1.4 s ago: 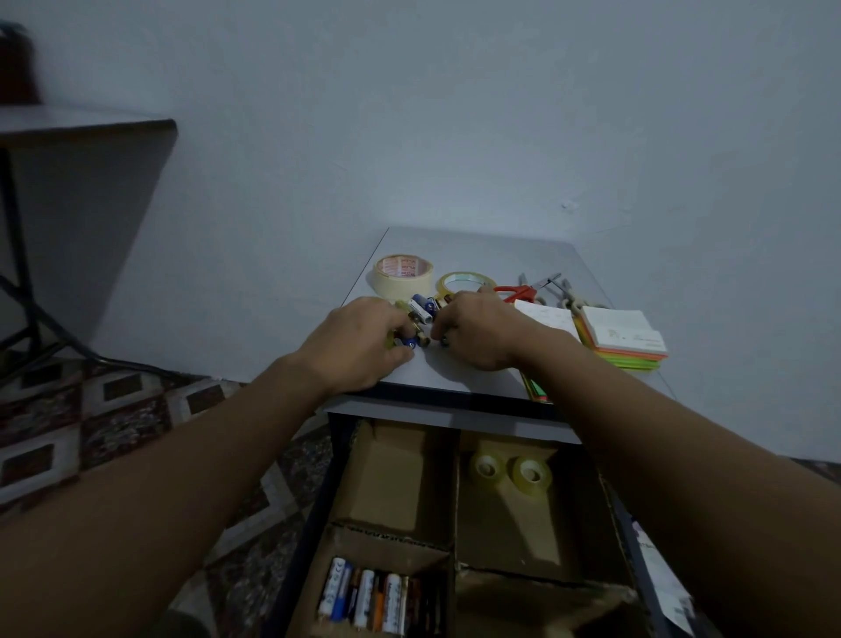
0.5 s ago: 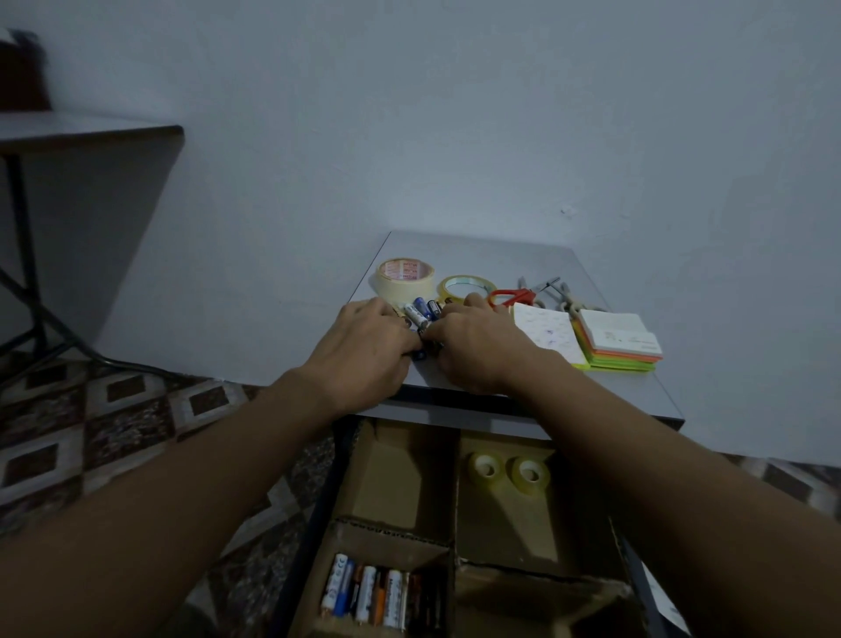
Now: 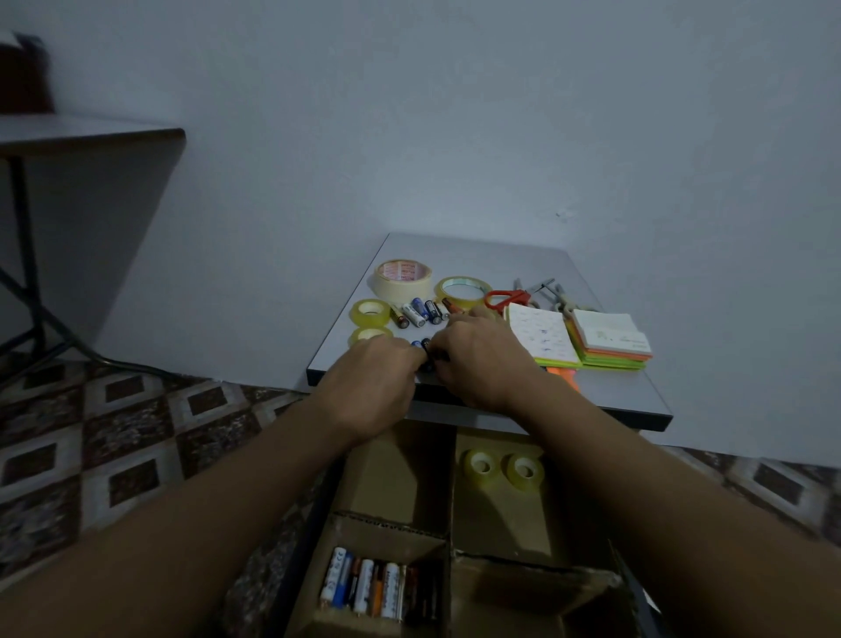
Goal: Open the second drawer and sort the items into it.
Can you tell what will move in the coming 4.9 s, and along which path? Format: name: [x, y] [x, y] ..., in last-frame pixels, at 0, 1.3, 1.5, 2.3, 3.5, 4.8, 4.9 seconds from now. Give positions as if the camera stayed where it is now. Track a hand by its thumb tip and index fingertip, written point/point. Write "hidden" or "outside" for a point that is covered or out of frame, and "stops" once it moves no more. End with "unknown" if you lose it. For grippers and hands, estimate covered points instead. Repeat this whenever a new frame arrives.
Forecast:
bunch of batteries with a blue one: [418, 346] [414, 366] [416, 367] [410, 372] hidden hidden hidden
bunch of black batteries: [431, 353] [444, 365] [442, 367] [444, 372] [457, 427] hidden hidden
left hand: [410, 365]/[419, 363] [401, 375]/[402, 375] [404, 368]/[412, 366] [388, 383]/[395, 382] [421, 606]/[420, 589] [325, 472]/[326, 484] [325, 472]/[328, 485]
right hand: [434, 356]/[435, 357] [442, 371]/[451, 362] [441, 375]/[448, 352] [453, 376]/[453, 357] [458, 436]/[464, 420] [351, 577]/[344, 569] [345, 588]/[338, 571]

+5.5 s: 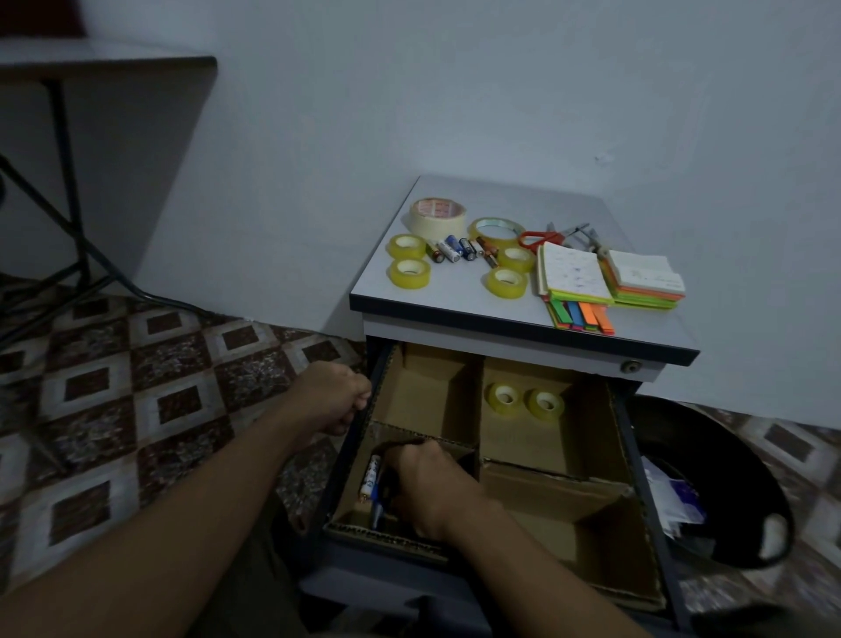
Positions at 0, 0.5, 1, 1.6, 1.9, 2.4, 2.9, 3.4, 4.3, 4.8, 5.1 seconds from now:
white and gold batteries: [447, 251] [447, 251] [447, 251] [447, 251] [447, 251] [447, 251] [447, 251] [447, 251] hidden hidden [457, 271]
blue and black batteries: [463, 247] [463, 247] [463, 247] [463, 247] [463, 247] [463, 247] [463, 247] [463, 247] [468, 253] [466, 260] [468, 268]
left hand: [366, 386]/[368, 401] [366, 384]/[369, 398] [366, 383]/[369, 399] [366, 386]/[369, 401] [366, 386]/[368, 401] [367, 385]/[370, 400] [365, 384]/[366, 400] [377, 313]/[373, 335] [443, 247]/[447, 245] [462, 259]/[458, 261] [472, 272]/[462, 262]
right hand: [400, 491]/[393, 476] [398, 505]/[363, 505] [396, 506]/[370, 507] [404, 508]/[376, 510] [412, 507]/[384, 515] [404, 488]/[412, 479] [403, 483]/[395, 461] [418, 382]/[421, 387] [465, 256]/[452, 247] [474, 259]/[464, 259] [480, 254]/[469, 254]

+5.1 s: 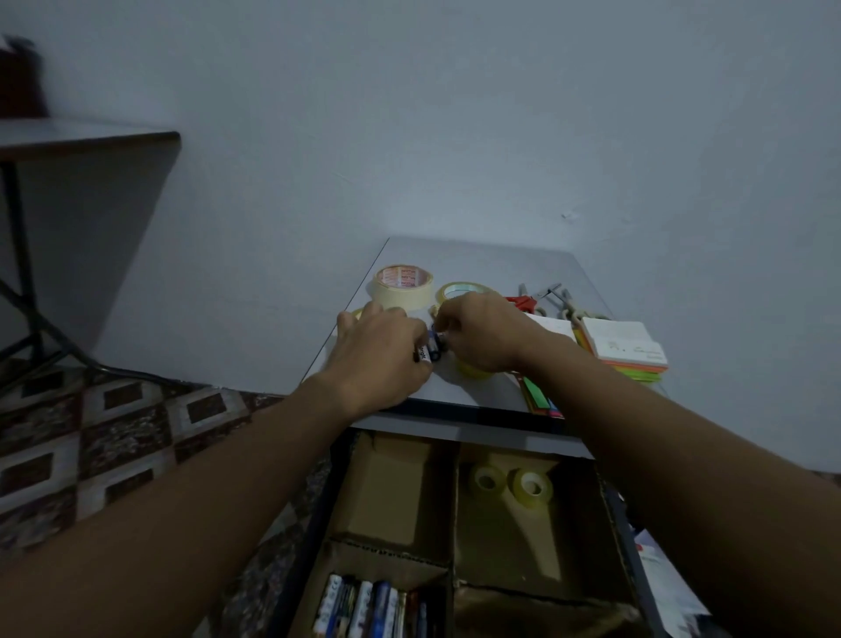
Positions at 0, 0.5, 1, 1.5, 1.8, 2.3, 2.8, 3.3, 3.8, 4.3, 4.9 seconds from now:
white and gold batteries: [422, 350] [418, 348] hidden hidden hidden hidden hidden [429, 313] [385, 411] [398, 623] [413, 629]
blue and black batteries: [434, 345] [433, 341] [432, 333] [431, 330] [433, 329] [437, 320] [455, 312] [472, 298] [467, 363] [448, 474] [436, 484]
left hand: [436, 353]/[426, 340] [432, 346]/[411, 345] [430, 347]/[411, 343] [428, 341]/[412, 334] [426, 340]/[412, 330] [424, 341]/[407, 319] [443, 362]/[413, 334] [426, 324]/[411, 313] [385, 420]/[360, 421] [394, 631]/[385, 622] outside
right hand: [445, 331]/[434, 329] [430, 338]/[437, 334] [437, 337]/[454, 331] [436, 335]/[455, 328] [436, 334]/[456, 327] [446, 324]/[459, 320] [463, 319]/[472, 315] [477, 307]/[486, 313] [464, 375]/[477, 380] [442, 488]/[451, 483] [431, 497]/[440, 492]

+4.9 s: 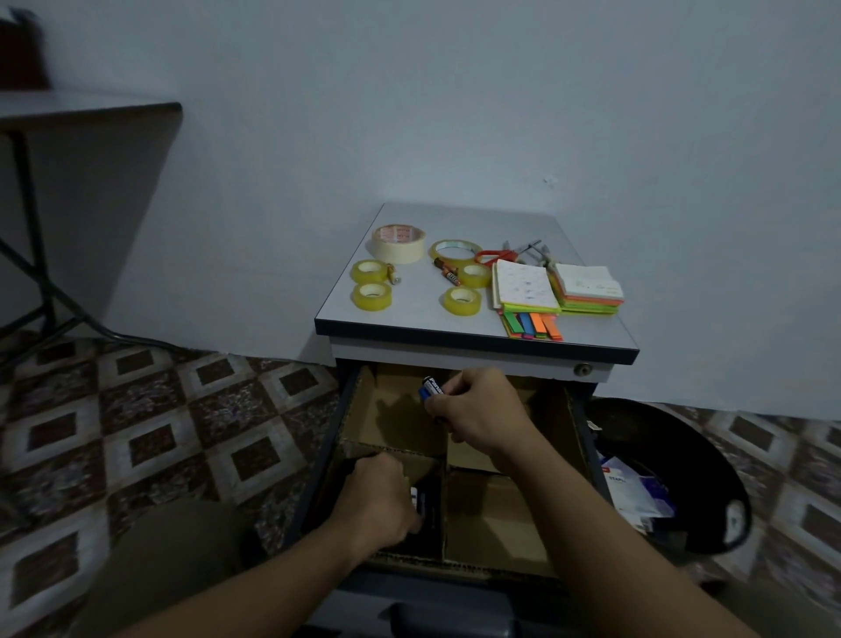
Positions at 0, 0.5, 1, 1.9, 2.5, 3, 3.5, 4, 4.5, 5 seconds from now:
blue and black batteries: [431, 391] [426, 394] [403, 442] hidden hidden hidden hidden [382, 500] stops
orange and black batteries: [447, 271] [447, 271] [447, 271] [447, 271] [447, 271] [447, 271] [447, 271] [447, 271] [441, 266] [428, 277]
left hand: [419, 526]/[410, 508] [413, 507]/[399, 500] [351, 407]/[332, 430] [341, 396]/[336, 422] [341, 399]/[333, 424] [340, 401]/[336, 427] [350, 375]/[341, 400] [375, 259]/[379, 261] [395, 269]/[397, 263] [413, 271]/[413, 263]
right hand: [427, 400]/[434, 396] [422, 404]/[431, 398] [397, 453]/[404, 446] [366, 494]/[370, 484] [377, 492]/[377, 486] [382, 496]/[382, 482] [381, 460]/[385, 464] [449, 281]/[448, 297] [455, 277]/[444, 270] [429, 273]/[428, 265]

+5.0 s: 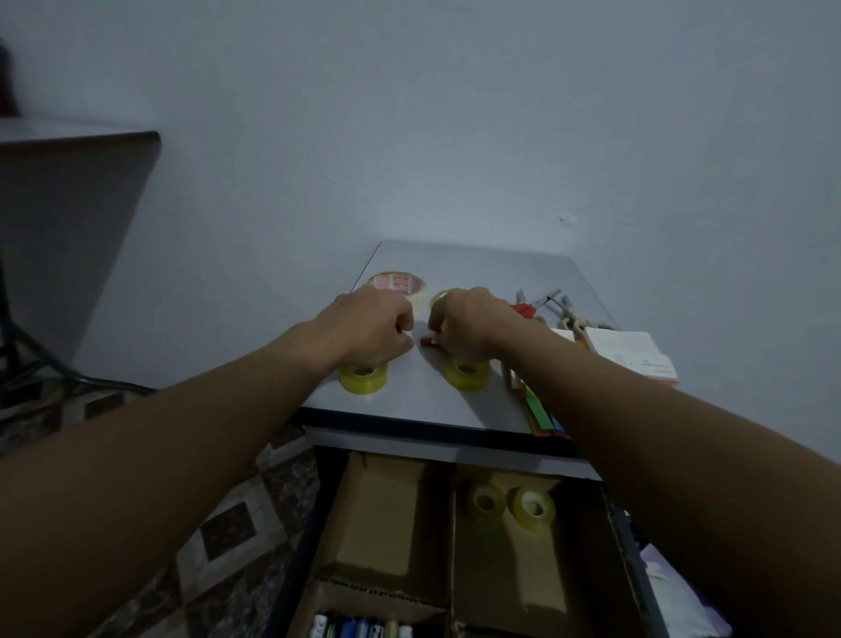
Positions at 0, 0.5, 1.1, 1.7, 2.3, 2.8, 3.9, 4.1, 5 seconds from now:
slim gold battery: hidden hidden hidden [402, 305] [392, 488] outside hidden hidden hidden
orange and black batteries: [430, 341] [422, 334] [421, 331] [439, 301] [440, 476] [441, 552] [398, 581] [352, 626] hidden
left hand: [412, 337]/[412, 325] [409, 343]/[405, 337] [413, 342]/[388, 306] [394, 314]/[378, 324] [391, 505]/[380, 527] outside [320, 524]/[319, 551] [308, 515]/[303, 539] [321, 507]/[317, 526]
right hand: [432, 337]/[430, 326] [423, 335]/[438, 328] [422, 332]/[437, 318] [444, 308]/[465, 319] [435, 485]/[440, 501] [439, 560]/[445, 578] [393, 584]/[404, 557] [359, 627]/[351, 628] outside

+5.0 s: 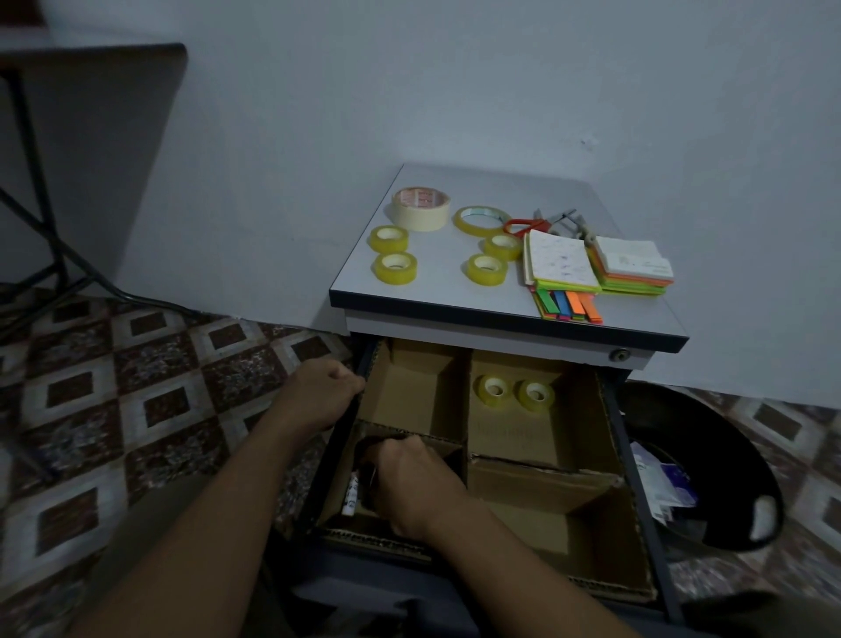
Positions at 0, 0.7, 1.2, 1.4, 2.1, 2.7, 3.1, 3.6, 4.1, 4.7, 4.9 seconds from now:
left hand: [361, 374]/[358, 389] [360, 376]/[357, 389] [360, 377]/[358, 391] [361, 377]/[358, 392] [359, 373]/[352, 391] [359, 371]/[354, 390] [358, 374]/[355, 391] [350, 353]/[352, 369] [420, 270]/[370, 248] [422, 265]/[387, 234] [424, 271]/[401, 237]
right hand: [380, 488]/[374, 471] [356, 495]/[366, 479] [363, 489]/[356, 481] [362, 510]/[348, 497] [375, 508]/[359, 510] [401, 482]/[394, 465] [392, 483]/[384, 452] [397, 423]/[402, 429] [483, 253]/[498, 246] [465, 259]/[498, 253] [462, 262]/[492, 257]

